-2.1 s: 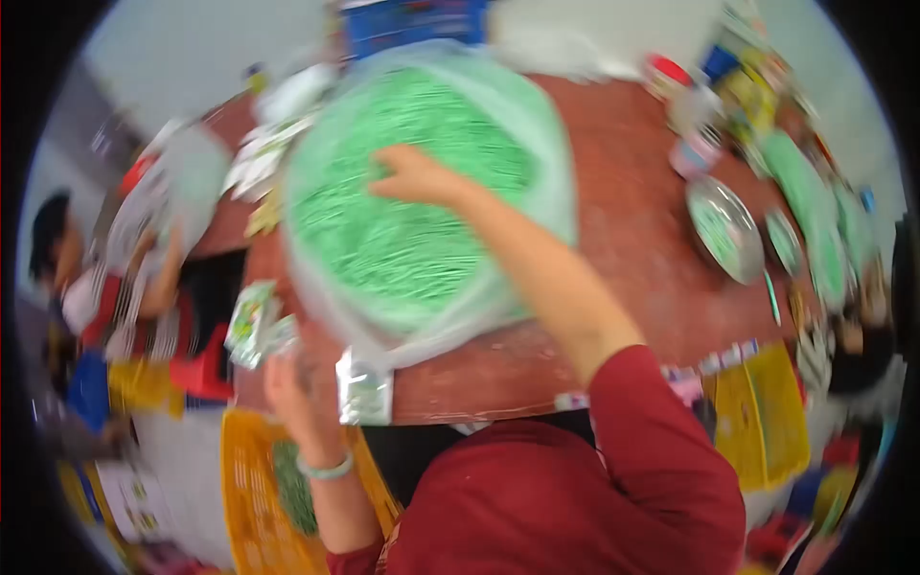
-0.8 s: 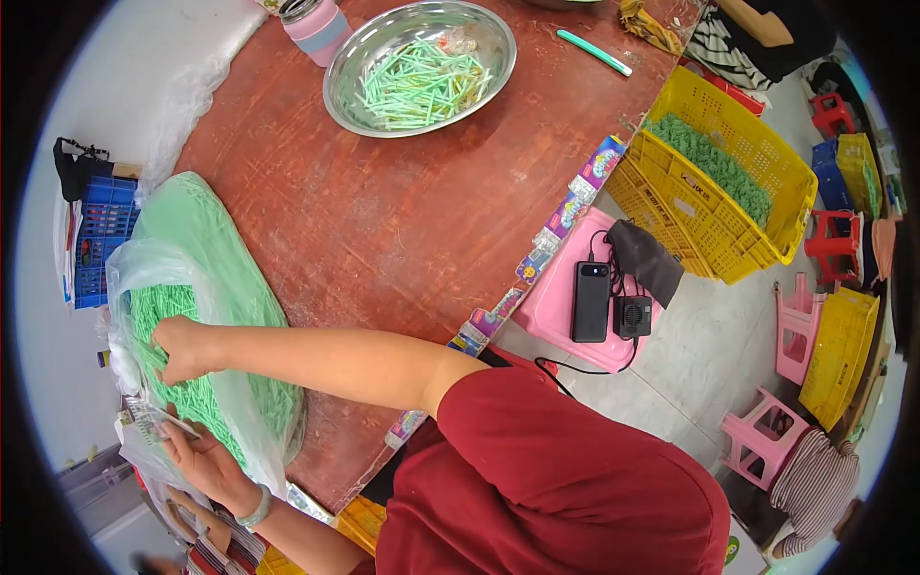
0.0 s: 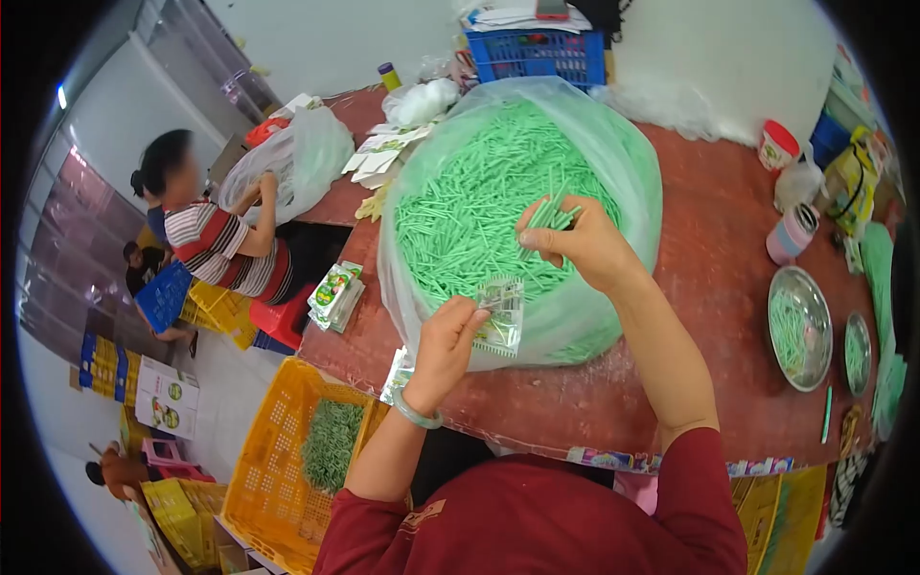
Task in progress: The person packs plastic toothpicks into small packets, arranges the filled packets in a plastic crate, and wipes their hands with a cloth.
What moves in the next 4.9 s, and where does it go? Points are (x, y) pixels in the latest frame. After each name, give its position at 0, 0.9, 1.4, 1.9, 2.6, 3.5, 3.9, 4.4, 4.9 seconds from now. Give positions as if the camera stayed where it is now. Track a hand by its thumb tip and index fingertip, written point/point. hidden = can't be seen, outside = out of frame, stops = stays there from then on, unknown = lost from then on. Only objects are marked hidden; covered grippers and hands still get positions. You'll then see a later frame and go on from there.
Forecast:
small clear printed packet: (499, 316) (470, 266) (478, 243) (478, 256) (436, 281) hidden hidden hidden hidden
bunch of green plastic toothpicks: (548, 218) (457, 231) hidden hidden hidden hidden hidden hidden hidden
left hand: (484, 314)/(476, 319) (456, 258)/(461, 251) (462, 227)/(470, 227) (487, 255)/(492, 245) (437, 268)/(448, 257) (298, 468)/(302, 470) (305, 467)/(307, 467) (292, 378)/(292, 372) (330, 357)/(328, 348)
right hand: (524, 239)/(527, 228) (451, 236)/(450, 224) (476, 210)/(468, 191) (469, 213)/(461, 203) (447, 263)/(434, 250) (461, 233)/(459, 224) (442, 227)/(436, 225) (446, 232)/(433, 234) (450, 235)/(445, 236)

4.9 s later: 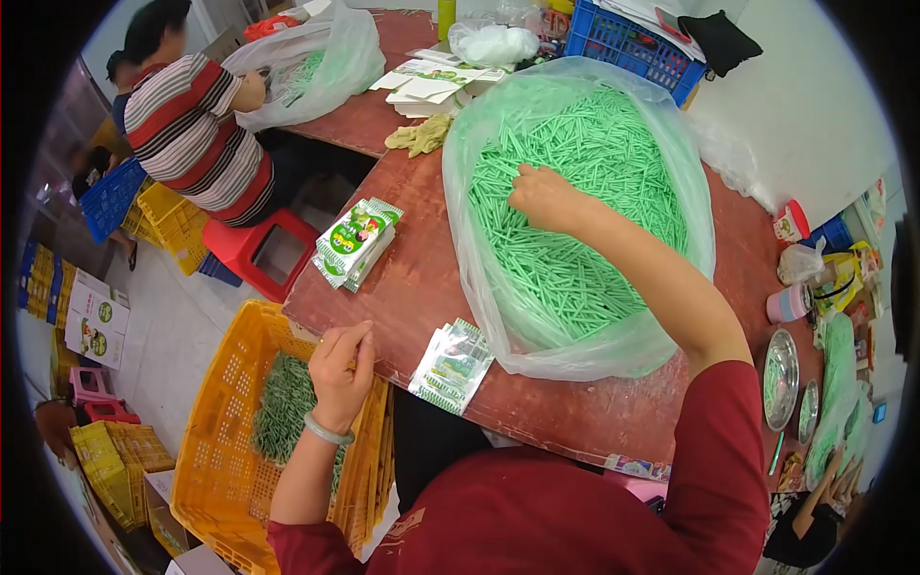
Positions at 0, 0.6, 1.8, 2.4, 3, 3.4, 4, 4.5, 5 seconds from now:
small clear printed packet: (454, 368) (454, 368) (454, 368) (454, 368) (454, 368) (454, 368) (455, 360) (431, 339) (544, 328)
bunch of green plastic toothpicks: hidden (523, 212) (550, 194) (607, 206) (621, 225) (617, 229) (622, 235) (612, 244) (649, 255)
left hand: (366, 338)/(368, 326) (418, 354)/(409, 341) (490, 256)/(487, 236) (597, 224)/(589, 233) (623, 235)/(627, 246) (608, 234)/(609, 245) (447, 356)/(427, 357) (424, 340)/(415, 343) (534, 328)/(534, 326)
right hand: (534, 208)/(526, 206) (538, 222)/(518, 203) (545, 208)/(545, 198) (624, 216)/(617, 178) (623, 231)/(617, 220) (620, 229)/(618, 220) (604, 246)/(602, 235) (594, 257)/(595, 247) (638, 264)/(634, 248)

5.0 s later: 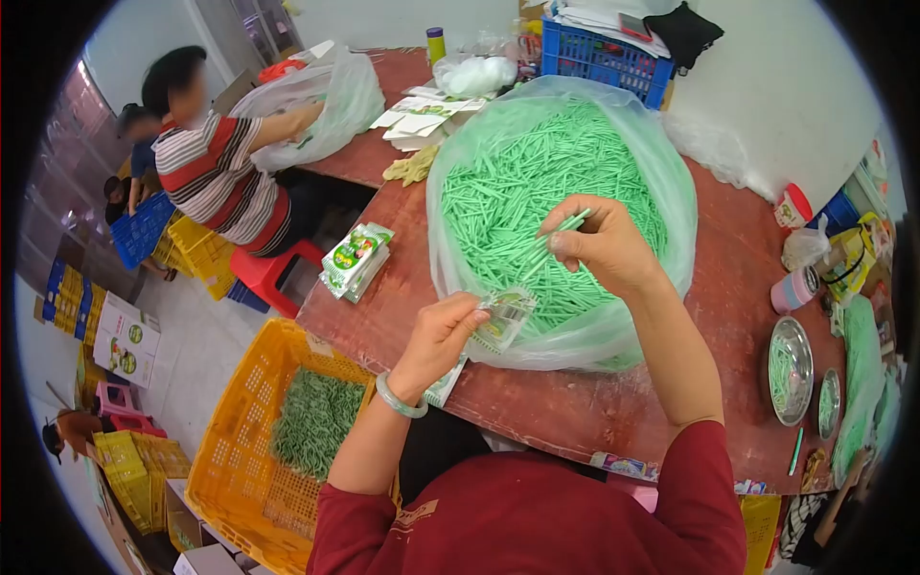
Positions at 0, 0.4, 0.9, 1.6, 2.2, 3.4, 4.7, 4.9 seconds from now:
small clear printed packet: (502, 319) (528, 317) (532, 312) (558, 272) (530, 297) (539, 309) (566, 252) (462, 298)
bunch of green plastic toothpicks: (561, 234) (585, 243) (587, 262) (579, 242) (596, 234) (591, 248) hidden hidden
left hand: (483, 314)/(485, 314) (515, 304)/(517, 311) (524, 295)/(529, 299) (532, 266)/(535, 270) (521, 272)/(524, 285) (532, 293)/(538, 296) (533, 287)/(526, 242) (404, 335)/(401, 321)
right hand: (549, 243)/(547, 231) (574, 256)/(571, 241) (587, 270)/(580, 257) (577, 256)/(570, 240) (593, 240)/(591, 224) (589, 257)/(589, 243) (560, 278)/(527, 227) (485, 326)/(438, 284)

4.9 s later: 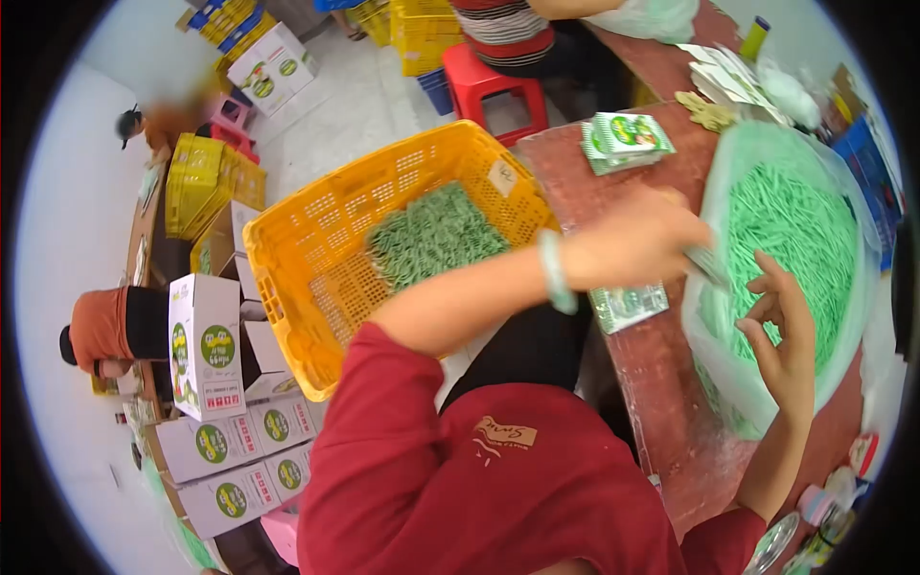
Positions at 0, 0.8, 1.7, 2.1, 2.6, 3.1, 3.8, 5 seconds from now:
small clear printed packet: (630, 305) (630, 305) (630, 305) (630, 305) (630, 305) (638, 297) (693, 259) (759, 328)
bunch of green plastic toothpicks: hidden hidden hidden hidden hidden hidden (783, 241) (832, 322)
left hand: (690, 263)/(700, 250) (371, 228)/(368, 230) (389, 241)/(385, 236) (384, 201)/(382, 198) (636, 253)/(631, 238) (639, 287)/(630, 265) (701, 248)/(702, 248) (770, 313)/(769, 309)
right hand: (753, 324)/(763, 259) (782, 276)/(782, 255) (769, 273)/(770, 254) (796, 271)/(796, 264) (745, 248)/(750, 232) (755, 237)/(749, 229) (772, 248)/(776, 250) (826, 320)/(826, 313)

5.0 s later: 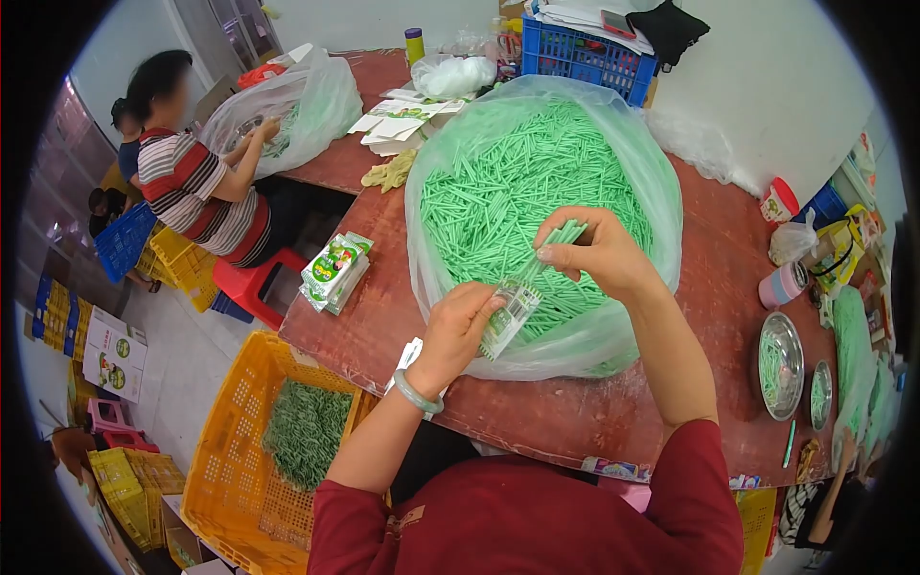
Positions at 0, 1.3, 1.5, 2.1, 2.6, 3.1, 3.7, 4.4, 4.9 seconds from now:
small clear printed packet: (506, 319) (509, 299) (455, 301) (455, 304) (481, 307) (511, 311) (519, 300) (506, 300) (332, 360)
few green plastic toothpicks: hidden hidden hidden hidden (535, 208) (555, 257) hidden hidden hidden
left hand: (500, 302)/(501, 296) (511, 299)/(515, 276) (457, 304)/(459, 282) (426, 294)/(447, 290) (460, 289)/(483, 293) (492, 286)/(516, 292) (497, 275)/(521, 279) (482, 283)/(504, 278) (317, 380)/(315, 371)
right hand: (543, 255)/(541, 248) (531, 288)/(506, 252) (508, 206)/(503, 198) (474, 190)/(464, 180) (529, 218)/(528, 214) (548, 267)/(549, 255) (516, 264)/(496, 252) (519, 278)/(499, 245) (438, 337)/(409, 322)

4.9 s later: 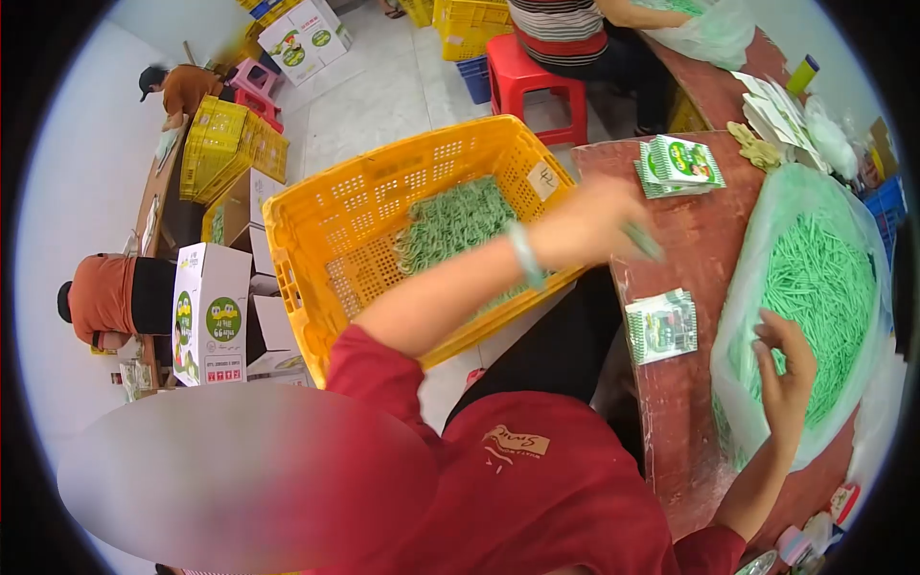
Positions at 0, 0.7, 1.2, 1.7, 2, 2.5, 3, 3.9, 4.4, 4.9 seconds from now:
small clear printed packet: (663, 326) (663, 326) (663, 326) (673, 332) (671, 322) (676, 299) (689, 320) (792, 380) (796, 385) (817, 369)
bunch of green plastic toothpicks: hidden hidden hidden hidden hidden (805, 276) (847, 315) (859, 391) (848, 388) hidden
left hand: (625, 244)/(630, 235) (412, 226)/(413, 219) (620, 242)/(619, 234) (673, 329)/(672, 300) (670, 324)/(672, 303) (681, 302)/(681, 298) (682, 308)/(702, 300) (802, 369)/(802, 364) (805, 373)/(807, 369) (823, 359)/(826, 356)
right hand: (763, 348)/(768, 317) (831, 337)/(834, 324) (801, 297)/(805, 275) (804, 286)/(802, 273) (801, 285)/(797, 274) (805, 290)/(806, 278) (840, 310)/(839, 306) (855, 387)/(855, 383) (840, 389)/(841, 380) (850, 379)/(865, 346)

